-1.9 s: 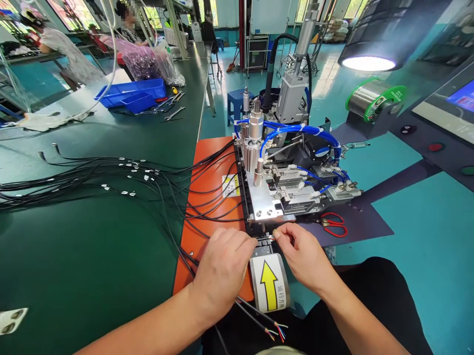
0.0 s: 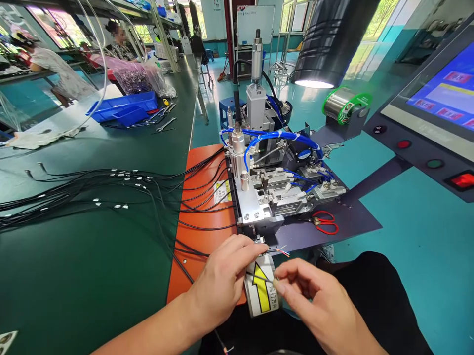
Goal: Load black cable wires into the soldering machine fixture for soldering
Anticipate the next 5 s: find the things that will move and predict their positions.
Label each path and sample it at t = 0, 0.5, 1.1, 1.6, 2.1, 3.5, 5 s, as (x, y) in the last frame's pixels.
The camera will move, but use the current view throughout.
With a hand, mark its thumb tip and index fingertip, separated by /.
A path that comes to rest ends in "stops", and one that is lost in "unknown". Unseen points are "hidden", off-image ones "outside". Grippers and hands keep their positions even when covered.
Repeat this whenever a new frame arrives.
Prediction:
black cable with colored wire ends: (194, 255) (190, 265) stops
left hand: (252, 258)/(270, 254) (258, 259)/(266, 258) (256, 260)/(263, 261) (256, 260)/(263, 262) (257, 260)/(263, 262) (246, 256)/(258, 253) (243, 253)/(257, 244)
right hand: (278, 285)/(274, 282) (291, 250)/(285, 253) (278, 251)/(275, 254) (272, 260)/(272, 254) (279, 246)/(279, 259) (271, 238)/(272, 251) (267, 233)/(268, 245)

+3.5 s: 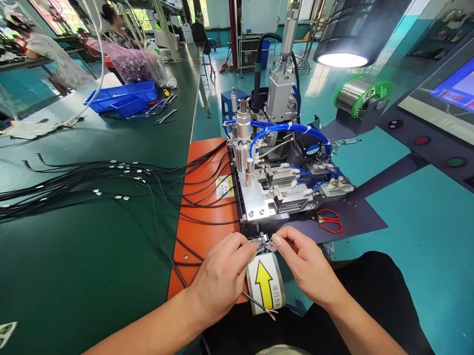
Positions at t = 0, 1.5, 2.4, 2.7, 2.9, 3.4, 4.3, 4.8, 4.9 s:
left hand: (249, 254)/(261, 250) (245, 250)/(260, 241) (246, 251)/(260, 241) (249, 251)/(258, 242) (248, 252)/(258, 243) (247, 252)/(255, 247) (246, 251)/(252, 249) stops
right hand: (275, 236)/(275, 249) (270, 231)/(271, 243) (271, 232)/(271, 244) (269, 233)/(270, 244) (271, 232)/(270, 239) (268, 231)/(270, 243) (270, 238)/(273, 249) (268, 231)/(271, 245) (268, 231)/(271, 245)

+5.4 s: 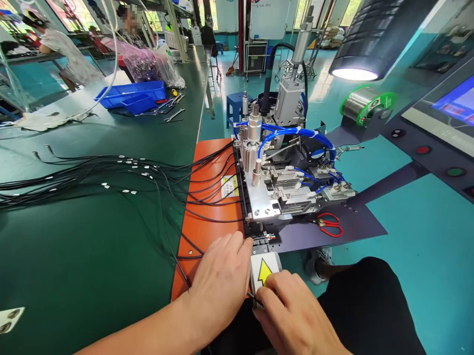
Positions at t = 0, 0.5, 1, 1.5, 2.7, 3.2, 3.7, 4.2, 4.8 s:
black cable with colored wire ends: (197, 248) (213, 236) stops
black cable with colored wire ends: (193, 257) (208, 247) stops
left hand: (246, 255)/(254, 246) (271, 266)/(283, 255) (267, 257)/(271, 259) (266, 257)/(267, 263) (265, 256)/(264, 267) (265, 256)/(266, 263) (266, 257)/(267, 262) (267, 258)/(264, 268) (266, 256)/(266, 264)
right hand: (264, 307)/(264, 309) (283, 258)/(280, 258) (292, 257)/(291, 246) (287, 256)/(283, 246) (283, 257)/(278, 262) (284, 244)/(277, 248) (280, 245)/(278, 251) (277, 247)/(276, 252) (283, 237)/(283, 251)

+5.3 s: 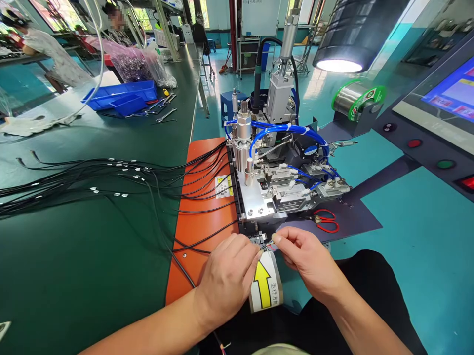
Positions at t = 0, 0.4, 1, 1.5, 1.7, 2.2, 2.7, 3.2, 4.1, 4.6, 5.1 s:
left hand: (258, 255)/(261, 257) (246, 252)/(261, 243) (245, 248)/(259, 241) (246, 248)/(258, 240) (247, 247)/(258, 240) (248, 246)/(259, 242) (249, 249)/(260, 241) (250, 249)/(257, 241) (251, 251)/(258, 241) (250, 250)/(258, 242) (247, 250)/(253, 244)
right hand: (273, 234)/(277, 248) (271, 231)/(269, 242) (269, 230)/(267, 241) (268, 229)/(267, 240) (269, 229)/(268, 241) (269, 231)/(268, 242) (271, 229)/(268, 239) (268, 230)/(268, 243) (269, 236)/(271, 248) (270, 234)/(271, 244) (269, 232)/(270, 244)

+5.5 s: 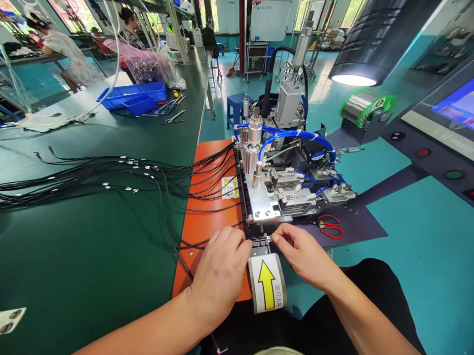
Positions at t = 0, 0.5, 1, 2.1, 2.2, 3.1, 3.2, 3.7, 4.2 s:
black cable with colored wire ends: (198, 248) (198, 248) (198, 248) (214, 233) stops
black cable with colored wire ends: (187, 270) (187, 270) (185, 266) (204, 250) stops
left hand: (247, 250)/(251, 250) (241, 254)/(251, 255) (242, 258)/(253, 252) (265, 258)/(269, 257) (264, 257)/(268, 258) (263, 257)/(265, 264) (263, 257)/(264, 266) (260, 256)/(262, 261) (263, 258)/(266, 263)
right hand: (272, 236)/(277, 247) (280, 237)/(288, 253) outside (289, 262)/(285, 252) (287, 262)/(283, 251) (288, 266)/(279, 250) (286, 262)/(280, 256) (281, 263)/(278, 269) (279, 254)/(274, 256)

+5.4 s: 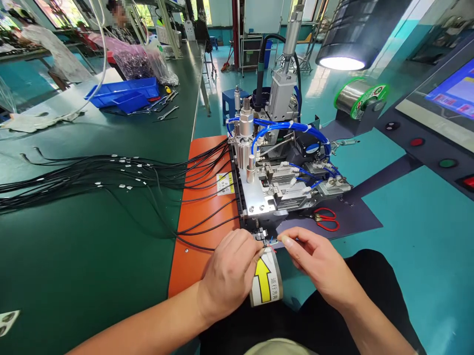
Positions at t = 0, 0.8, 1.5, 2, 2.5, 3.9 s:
right hand: (285, 237)/(280, 244) (272, 239)/(272, 249) (274, 238)/(274, 247) (280, 237)/(278, 246) (280, 240)/(274, 239) (280, 246)/(275, 242)

